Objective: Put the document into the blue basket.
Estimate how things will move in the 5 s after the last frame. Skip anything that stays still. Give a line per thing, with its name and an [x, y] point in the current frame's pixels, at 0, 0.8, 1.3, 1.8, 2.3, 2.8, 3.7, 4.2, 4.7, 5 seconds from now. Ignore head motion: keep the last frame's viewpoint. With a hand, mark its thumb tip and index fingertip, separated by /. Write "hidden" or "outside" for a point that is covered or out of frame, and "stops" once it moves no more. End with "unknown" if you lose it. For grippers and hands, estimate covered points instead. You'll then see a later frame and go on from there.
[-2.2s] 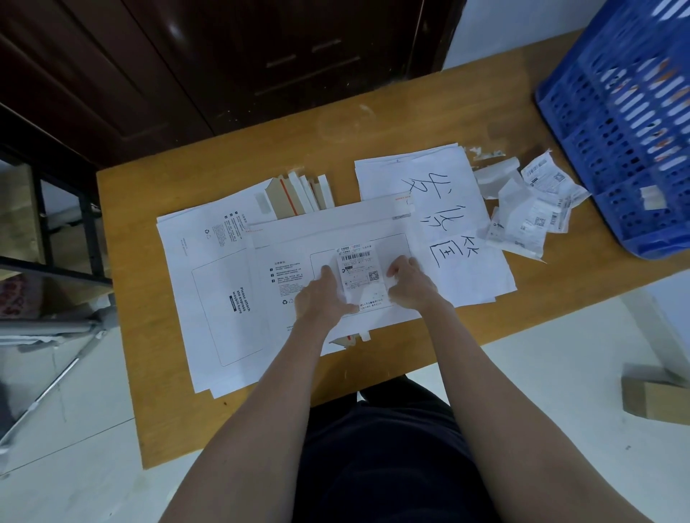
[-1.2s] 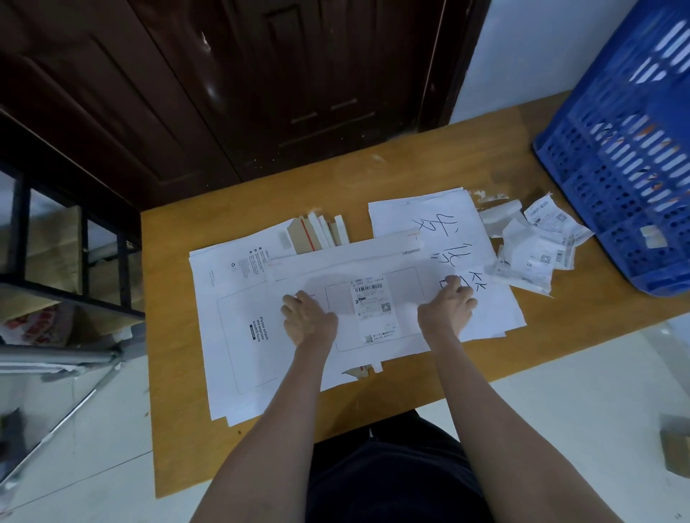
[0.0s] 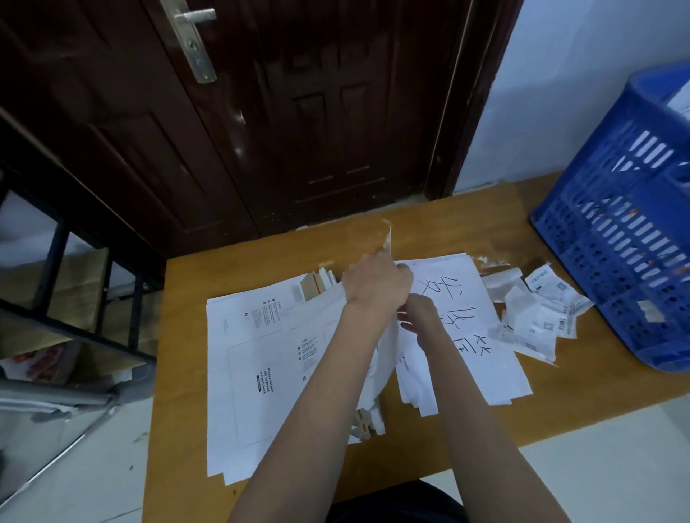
white and orange express envelope: [340, 345] [336, 284] [334, 306] [392, 277] [656, 217] outside outside [649, 241] [641, 246] [623, 246]
left hand: [394, 259]/[384, 260] [267, 247]/[287, 236] [257, 305]/[253, 294] [310, 259]/[313, 247] [541, 175]/[553, 159] outside [671, 193]/[637, 186] [633, 233]/[584, 228] [617, 243]/[588, 243] [685, 230]/[655, 251]
right hand: [402, 303]/[395, 307] [396, 286]/[398, 311] [397, 278]/[427, 288] [472, 254]/[507, 268] outside outside outside outside outside outside

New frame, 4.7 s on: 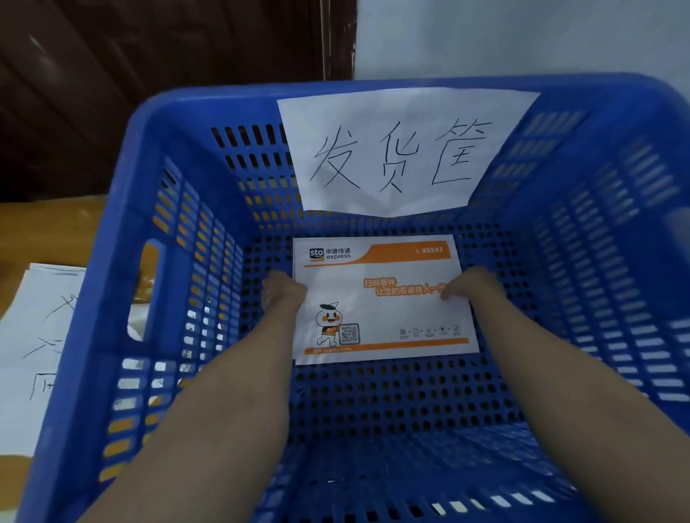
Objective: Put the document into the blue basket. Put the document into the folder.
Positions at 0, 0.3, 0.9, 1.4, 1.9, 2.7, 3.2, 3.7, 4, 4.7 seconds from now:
white and orange express envelope: [383, 297] [364, 293] [364, 293] hidden hidden hidden hidden hidden hidden hidden
left hand: [300, 295]/[283, 287] [313, 305]/[289, 321] outside outside outside outside outside outside outside outside
right hand: [434, 307]/[466, 290] [408, 254]/[422, 274] [20, 165]/[90, 198] outside outside outside outside outside outside outside

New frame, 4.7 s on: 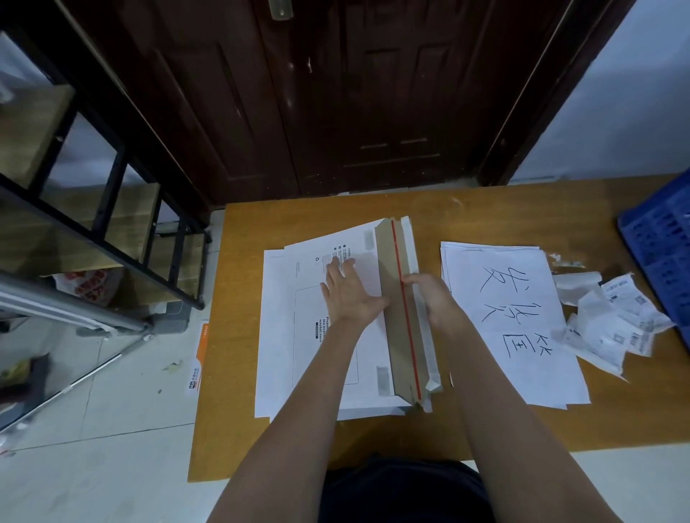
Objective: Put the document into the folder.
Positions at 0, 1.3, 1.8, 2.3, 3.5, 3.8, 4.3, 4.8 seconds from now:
white and orange express envelope: [361, 320] [348, 322] [343, 319] [337, 312] [376, 313] [398, 311] [411, 325] [414, 326]
left hand: [387, 297]/[350, 259] [362, 286]/[377, 257] [357, 274]/[367, 251] [336, 261]/[345, 229] [382, 277]/[392, 253] [406, 275]/[414, 254] [432, 294]/[436, 269] [434, 296]/[435, 272]
right hand: [405, 278]/[401, 277] [368, 263]/[350, 263] [366, 256]/[348, 252] [364, 329]/[365, 329] [393, 274]/[379, 278] [457, 262]/[445, 260] [532, 317]/[539, 304] [529, 339]/[563, 327]

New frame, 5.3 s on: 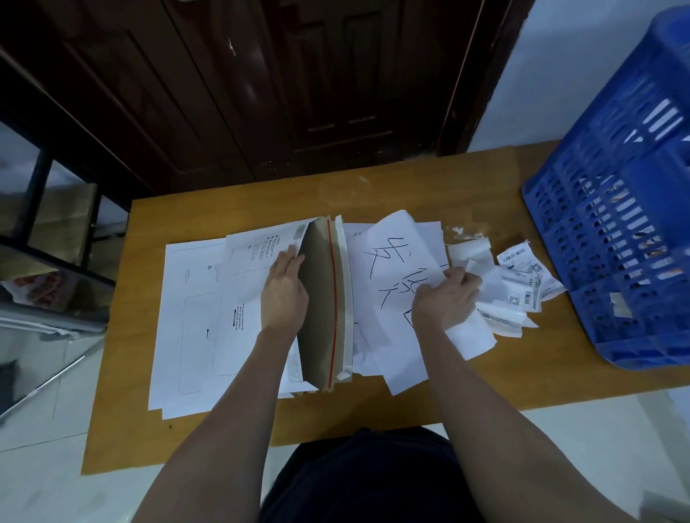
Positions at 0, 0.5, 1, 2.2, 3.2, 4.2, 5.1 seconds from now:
white and orange express envelope: [280, 307] [267, 307] [263, 311] [270, 307] [281, 307] [276, 312] [275, 313]
paper sheet with large handwritten characters: [415, 297] [395, 294] [394, 272] [383, 263] [372, 263] [358, 274] [357, 263]
left hand: [296, 275]/[298, 250] [283, 274]/[284, 247] [278, 279]/[280, 245] [290, 272]/[289, 242] [299, 269]/[299, 237] stops
right hand: [434, 296]/[446, 276] [409, 265]/[401, 266] [430, 247]/[425, 249] [429, 242]/[424, 246] [411, 227]/[405, 233] [358, 258]/[373, 246] [355, 247]/[370, 229]

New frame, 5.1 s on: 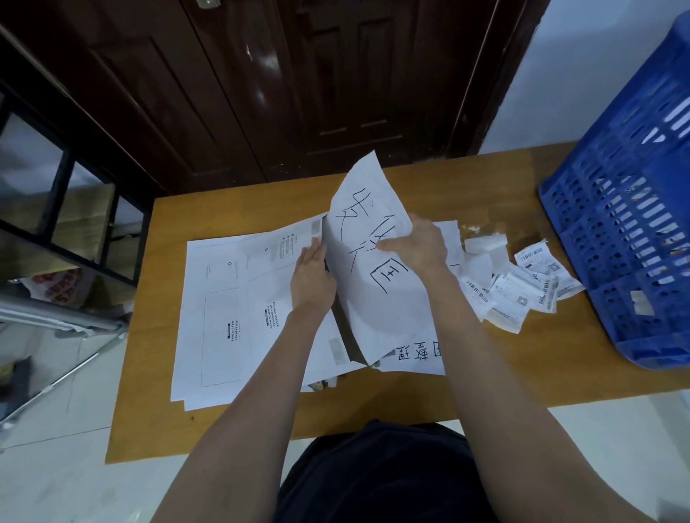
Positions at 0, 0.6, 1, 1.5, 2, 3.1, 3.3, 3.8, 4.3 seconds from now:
white and orange express envelope: [296, 307] [302, 300] [309, 294] [321, 286] [323, 286] [362, 286] [380, 291] [384, 304] [383, 308]
paper sheet with large handwritten characters: [377, 259] [368, 259] [362, 264] [347, 252] [352, 263] hidden hidden hidden hidden
left hand: [317, 267]/[317, 236] [315, 259]/[314, 226] [319, 258]/[320, 223] [323, 247]/[323, 216] [326, 251]/[326, 216] [330, 237]/[309, 214] [325, 252]/[281, 231] [331, 273]/[314, 268] [302, 260]/[307, 270]
right hand: [377, 243]/[392, 225] [370, 253]/[386, 250] [364, 280]/[376, 267] [353, 272]/[355, 276] [357, 271]/[359, 270] [406, 227]/[393, 205] [407, 221]/[385, 206] [371, 257]/[359, 241] [358, 263]/[352, 243]

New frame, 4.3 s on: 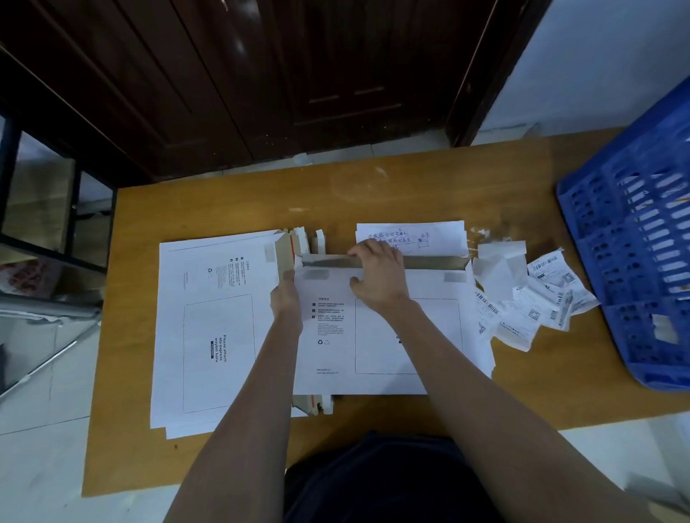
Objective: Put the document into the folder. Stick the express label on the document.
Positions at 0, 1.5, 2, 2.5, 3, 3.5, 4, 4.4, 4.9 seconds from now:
printed express label: [485, 318] [485, 318] [485, 318] [485, 318] [485, 318] [485, 318] [485, 318] [488, 311] [505, 321]
paper sheet with small blue handwriting: [414, 240] [414, 240] [414, 240] [414, 240] [414, 240] [414, 240] [414, 240] [414, 240] [448, 241]
left hand: [292, 271]/[298, 279] [308, 274]/[300, 277] [319, 280]/[296, 262] [415, 299]/[432, 262] [420, 312]/[428, 277] [430, 305]/[431, 277] [464, 303]/[469, 294] [462, 326]/[471, 309] [460, 326]/[479, 305]
right hand: [356, 275]/[349, 252] [328, 298]/[320, 269] [330, 307]/[322, 272] [428, 300]/[449, 265] [446, 296]/[452, 273] [435, 303]/[449, 274] [494, 321]/[502, 304] [525, 316]/[517, 310] [542, 329]/[530, 315]

